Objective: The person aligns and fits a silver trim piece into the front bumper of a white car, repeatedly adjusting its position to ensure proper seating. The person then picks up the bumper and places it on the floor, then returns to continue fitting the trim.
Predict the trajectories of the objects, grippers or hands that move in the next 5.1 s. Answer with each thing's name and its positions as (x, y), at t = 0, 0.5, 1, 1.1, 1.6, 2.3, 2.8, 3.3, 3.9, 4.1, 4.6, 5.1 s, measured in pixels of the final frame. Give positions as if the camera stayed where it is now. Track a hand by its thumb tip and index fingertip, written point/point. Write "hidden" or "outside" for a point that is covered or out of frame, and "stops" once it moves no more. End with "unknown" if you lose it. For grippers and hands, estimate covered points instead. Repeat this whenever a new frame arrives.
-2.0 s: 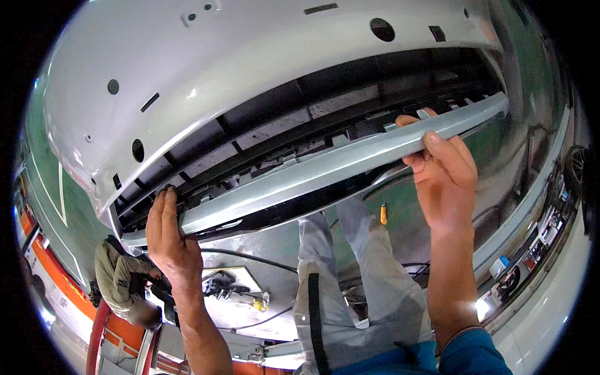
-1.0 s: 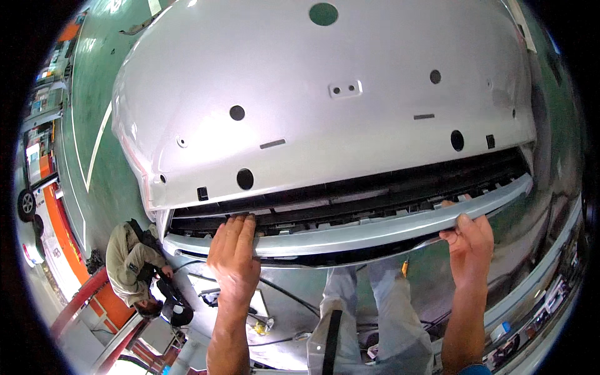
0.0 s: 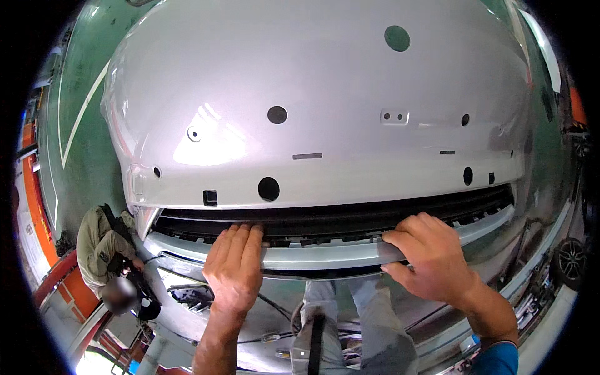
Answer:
silver grille trim piece: (342, 255) (340, 253) (342, 252) (341, 252) (342, 247) (320, 249) (314, 258) (310, 263) (310, 263) (309, 263) (318, 264) (307, 263)
white car front bumper with black grille: (361, 131) (363, 132) (364, 129) (362, 131) (358, 127) (322, 120) (332, 125) (338, 138) (340, 141) (340, 141) (337, 142) (328, 140)
left hand: (255, 244)/(255, 226) (256, 244)/(255, 225) (252, 244)/(257, 226) (253, 241)/(256, 227) (258, 237)/(260, 231) (186, 246)/(202, 245) (212, 260)/(208, 240) (212, 258)/(209, 244) (215, 259)/(211, 245) (213, 252)/(205, 231) (189, 261)/(197, 259) (172, 237)/(188, 234)
right hand: (393, 265)/(393, 240) (391, 263)/(391, 232) (374, 268)/(380, 221) (371, 268)/(379, 220) (366, 264)/(379, 219) (382, 265)/(391, 213) (388, 272)/(404, 223) (386, 279)/(402, 226) (386, 280)/(404, 230) (392, 280)/(403, 227) (407, 279)/(418, 228) (407, 276)/(423, 225)

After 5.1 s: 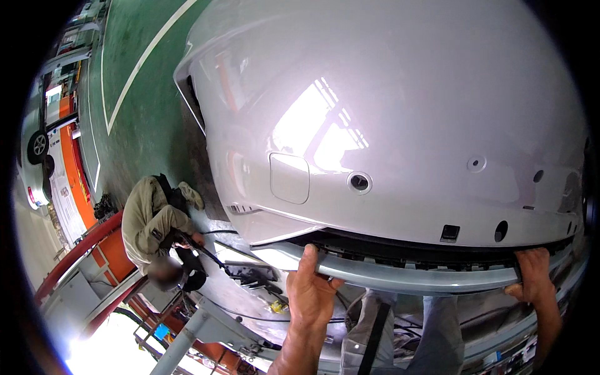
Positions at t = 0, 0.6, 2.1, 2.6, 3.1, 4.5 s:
left hand: (304, 248)/(321, 242) (305, 259)/(316, 249) (306, 267)/(315, 256) (309, 277)/(319, 255) (314, 274)/(320, 257) (310, 263)/(325, 243)

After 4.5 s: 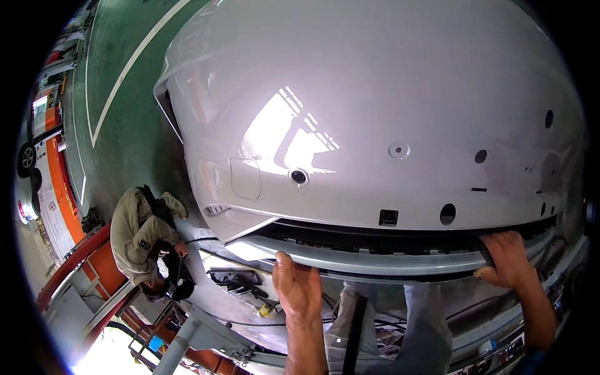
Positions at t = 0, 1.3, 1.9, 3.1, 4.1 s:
silver grille trim piece: (422, 265) (435, 246) (427, 251) (412, 253) (409, 199)
white car front bumper with black grille: (455, 155) (472, 145) (476, 179) (448, 235) (442, 124)
left hand: (274, 255)/(289, 237) (325, 240)/(329, 218) (353, 269)/(338, 226) (272, 242)/(268, 234) (223, 267)/(225, 244)
right hand: (474, 279)/(485, 237) (460, 265)/(475, 224) (465, 259)/(484, 222) (471, 257)/(483, 227) (472, 250)/(488, 234)

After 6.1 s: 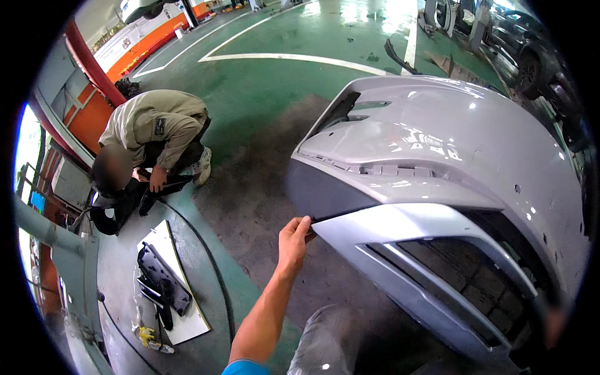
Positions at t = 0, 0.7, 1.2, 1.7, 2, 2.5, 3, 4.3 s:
silver grille trim piece: (478, 242) (475, 285) (457, 332) (528, 315) (521, 322) (524, 322) (515, 326) (516, 313)
white car front bumper with black grille: (492, 173) (497, 182) (486, 229) (531, 236) (536, 246) (537, 253) (533, 256) (532, 246)
left hand: (310, 217)/(318, 222) (314, 232)/(323, 238) (312, 243)/(311, 246) (496, 292)/(499, 248) (503, 310)/(502, 272) (502, 321)/(475, 281) (492, 323)/(474, 288) (485, 300)/(499, 269)

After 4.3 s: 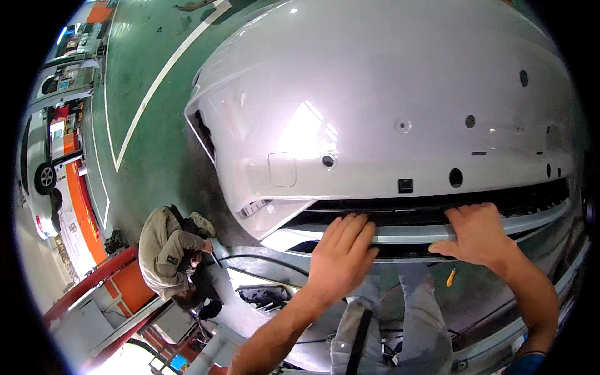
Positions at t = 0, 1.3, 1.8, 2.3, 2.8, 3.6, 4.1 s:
silver grille trim piece: (431, 233) (437, 233) (445, 234) (445, 232) (455, 229) (480, 224) (476, 221)
white car front bumper with black grille: (441, 127) (447, 125) (457, 124) (459, 123) (465, 125) (478, 129) (474, 124)
left hand: (369, 250)/(368, 224) (374, 251)/(362, 227) (403, 243)/(382, 224) (393, 238)/(376, 223) (380, 239)/(370, 218) (463, 230)/(452, 213) (457, 227)/(449, 214)
right hand: (432, 252)/(454, 217) (434, 251)/(457, 214) (424, 251)/(455, 226) (422, 247)/(452, 224) (510, 240)/(524, 216) (496, 230)/(510, 207) (498, 222)/(507, 209)

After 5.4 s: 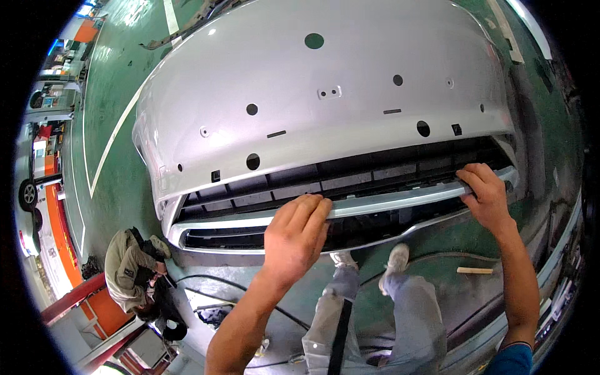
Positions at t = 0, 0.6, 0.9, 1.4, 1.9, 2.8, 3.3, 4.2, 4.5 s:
silver grille trim piece: (361, 205) (366, 195) (356, 193) (357, 192) (357, 187) (365, 191) (367, 192) (387, 189) (390, 190)
white car front bumper with black grille: (330, 108) (343, 119) (348, 140) (347, 140) (342, 137) (353, 138) (353, 134) (364, 130) (370, 133)
left hand: (324, 224)/(328, 203) (324, 227)/(315, 198) (286, 218)/(280, 198) (322, 212)/(318, 191) (349, 212)/(339, 182) (336, 207)/(344, 186) (337, 212)/(346, 191) (389, 200)/(346, 191) (394, 203)/(343, 194)
right hand: (467, 194)/(464, 173) (465, 186)/(471, 169) (467, 182)/(472, 168) (464, 184)/(470, 173) stops

